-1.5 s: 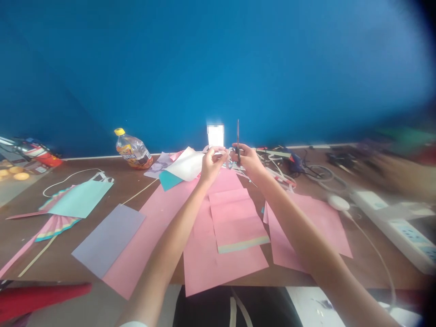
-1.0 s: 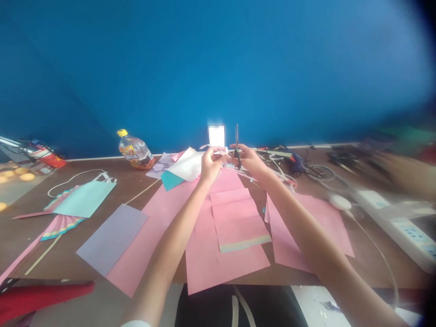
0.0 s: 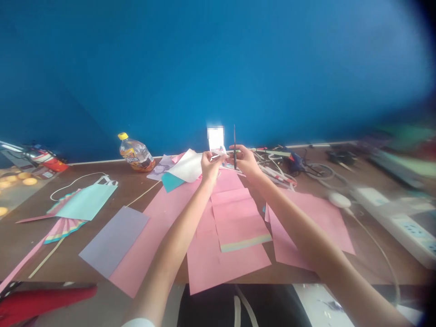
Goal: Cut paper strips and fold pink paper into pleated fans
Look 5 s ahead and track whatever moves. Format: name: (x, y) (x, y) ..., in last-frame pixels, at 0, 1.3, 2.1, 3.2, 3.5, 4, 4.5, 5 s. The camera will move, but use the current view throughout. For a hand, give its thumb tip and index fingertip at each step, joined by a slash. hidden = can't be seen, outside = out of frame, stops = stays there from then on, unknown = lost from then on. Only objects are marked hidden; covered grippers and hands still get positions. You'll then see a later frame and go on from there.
black-handled scissors: (235, 149) (234, 149) (237, 146) (236, 148) (234, 148) (234, 153) (232, 158) (232, 160)
left hand: (226, 154)/(211, 157) (223, 155)/(225, 153) (227, 156)/(229, 155) (225, 157)/(226, 158) (226, 157)/(226, 158) (219, 151)/(219, 153) stops
right hand: (227, 159)/(230, 149) (229, 164)/(228, 148) (230, 160)/(230, 147) (228, 161)/(229, 148) (226, 161)/(229, 148) (237, 161)/(233, 154) (236, 166)/(230, 159) (235, 168)/(230, 164)

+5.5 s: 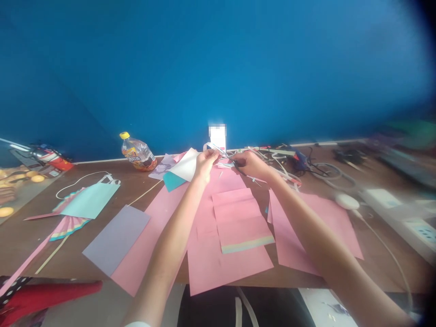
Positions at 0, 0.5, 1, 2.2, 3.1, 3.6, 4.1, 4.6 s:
black-handled scissors: (232, 159) (231, 159) (232, 161) (235, 155) (237, 149) (236, 149) (235, 151) (232, 162)
pink and white paper strip: (214, 148) (212, 147) (212, 148) (223, 160) (225, 157) (226, 155) (222, 157) (210, 146)
left hand: (220, 151)/(218, 154) (217, 149)/(216, 152) (217, 150)/(216, 153) (223, 155)/(223, 156) (233, 163)/(230, 156) (231, 161)/(227, 154) (229, 160)/(227, 153) (217, 152)/(211, 142)
right hand: (236, 169)/(229, 166) (235, 169)/(229, 166) (232, 170)/(228, 166) (234, 165)/(231, 155) (232, 160)/(233, 152) (234, 162)/(233, 152) (232, 163)/(230, 154) (235, 173)/(233, 168)

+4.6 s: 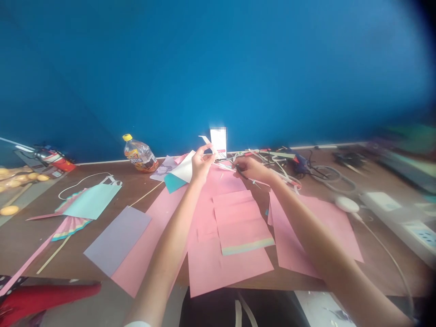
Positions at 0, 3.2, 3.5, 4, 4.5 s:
left hand: (218, 154)/(212, 145) (218, 157)/(212, 146) (218, 157)/(212, 145) (220, 159)/(213, 145) (222, 163)/(214, 143)
right hand: (236, 176)/(234, 170) (223, 175)/(223, 173) stops

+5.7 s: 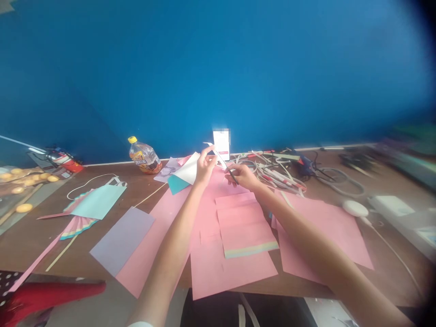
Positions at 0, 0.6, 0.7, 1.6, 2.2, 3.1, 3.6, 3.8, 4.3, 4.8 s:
pink and white paper strip: hidden (209, 150) (210, 150) (214, 152) (213, 151) (220, 156) (220, 156) (220, 157) (218, 160) (219, 162)

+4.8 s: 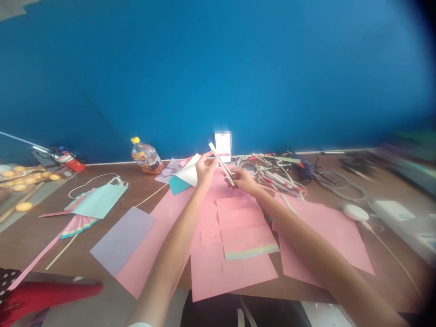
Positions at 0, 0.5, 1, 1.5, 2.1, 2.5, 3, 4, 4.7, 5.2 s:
pink and white paper strip: (221, 163) (223, 164) (224, 165) (224, 165) (223, 168) (226, 170) (227, 172) stops

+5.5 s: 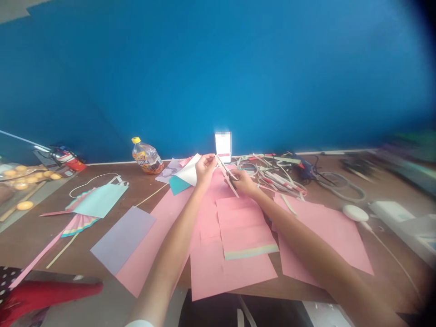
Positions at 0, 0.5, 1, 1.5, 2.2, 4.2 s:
black-handled scissors: (230, 174) (231, 173) (262, 153) (247, 161) (242, 165) (263, 164)
pink and white paper strip: (226, 175) (227, 178) (229, 181) (231, 180) (232, 172) (237, 190)
left hand: (217, 158)/(215, 156) (220, 160)/(218, 157) (219, 167)/(218, 164) (221, 169)/(221, 166) (225, 171)/(223, 171) (229, 186)/(231, 184)
right hand: (226, 180)/(226, 179) (226, 179)/(226, 178) (258, 153)/(257, 156) (240, 169)/(243, 163) (238, 176)/(240, 170) (262, 167)/(265, 168)

